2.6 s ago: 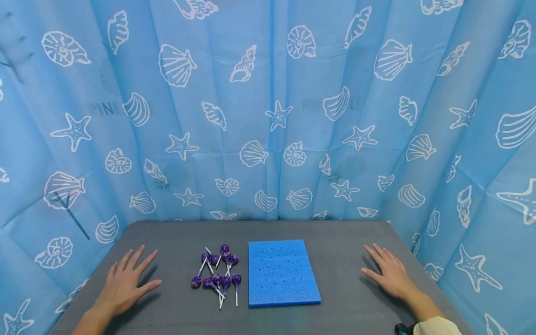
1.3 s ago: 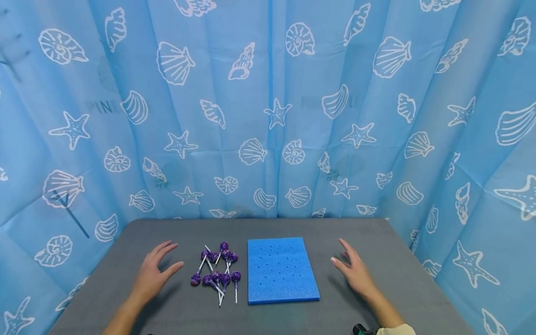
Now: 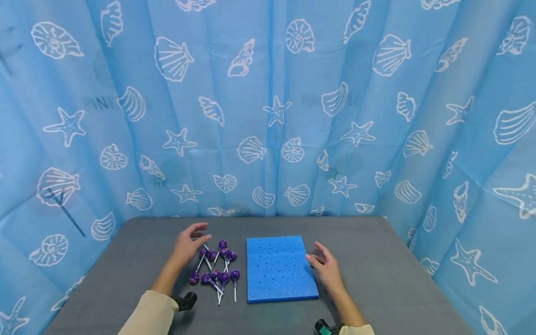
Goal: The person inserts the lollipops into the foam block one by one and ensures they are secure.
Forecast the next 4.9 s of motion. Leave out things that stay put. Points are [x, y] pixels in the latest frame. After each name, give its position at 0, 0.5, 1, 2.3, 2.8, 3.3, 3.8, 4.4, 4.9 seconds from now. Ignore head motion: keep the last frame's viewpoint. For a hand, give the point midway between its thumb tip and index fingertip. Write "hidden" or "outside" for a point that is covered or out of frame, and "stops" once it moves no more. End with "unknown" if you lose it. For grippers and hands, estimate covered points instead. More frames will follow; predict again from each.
purple lollipop: [223, 246] [223, 246] [223, 246] [223, 243] [223, 234] [231, 228] [238, 226] [239, 227] [245, 230]
left hand: [214, 230] [224, 234] [228, 237] [230, 239] [230, 231] [238, 224] [245, 224] [244, 223] [250, 228]
right hand: [316, 250] [312, 257] [310, 262] [311, 266] stops

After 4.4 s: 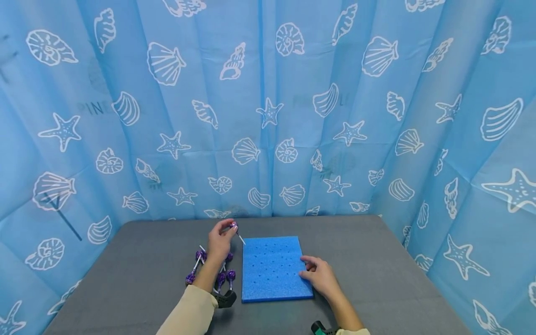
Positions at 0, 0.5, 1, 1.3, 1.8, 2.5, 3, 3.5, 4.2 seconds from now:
purple lollipop: [234, 227] [240, 230] [243, 233] [246, 234] [252, 234] [256, 236] stops
left hand: [239, 224] [245, 229] [248, 232] [252, 233] [259, 234] [262, 236] [263, 236] [259, 235] [243, 239]

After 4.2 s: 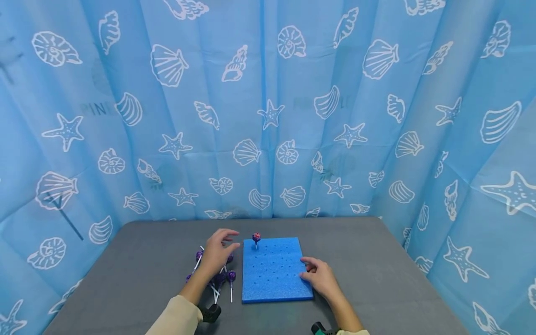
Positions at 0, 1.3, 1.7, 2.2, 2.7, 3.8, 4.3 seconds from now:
purple lollipop: [230, 259] [230, 259] [230, 255] [230, 252] [233, 242] [242, 237] [247, 237]
left hand: [244, 239] [237, 252] [238, 254] [239, 251] [241, 240] [249, 236] [253, 236]

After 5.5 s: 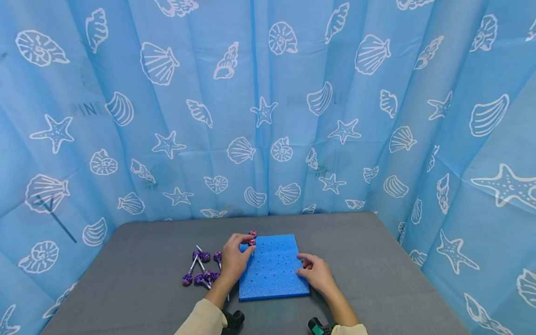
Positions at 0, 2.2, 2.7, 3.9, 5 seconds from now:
purple lollipop: [228, 275] [228, 275] hidden [228, 273] [229, 257]
left hand: [259, 241] [247, 252] [243, 264] [238, 271] [238, 257]

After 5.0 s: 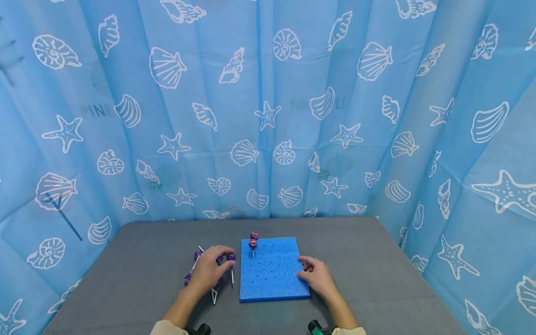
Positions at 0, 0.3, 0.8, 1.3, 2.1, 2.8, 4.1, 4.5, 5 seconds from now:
purple lollipop: [231, 258] [234, 252] [237, 248] [240, 248] [245, 248] [248, 250] stops
left hand: [239, 257] [242, 252] [245, 248] [248, 248] [255, 249] [258, 251] [259, 253] [258, 254] [248, 255]

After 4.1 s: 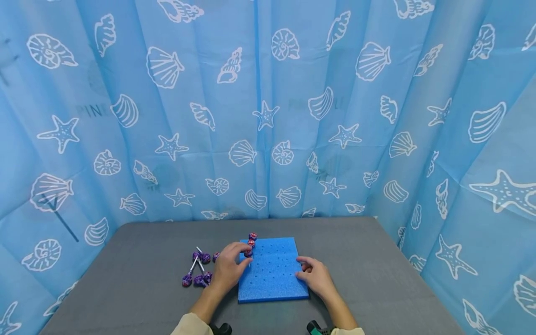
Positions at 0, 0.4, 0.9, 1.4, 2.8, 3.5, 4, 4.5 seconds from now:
left hand: [257, 254] [256, 254] [247, 255] [237, 258] [226, 254] [227, 252] [230, 251] [232, 252]

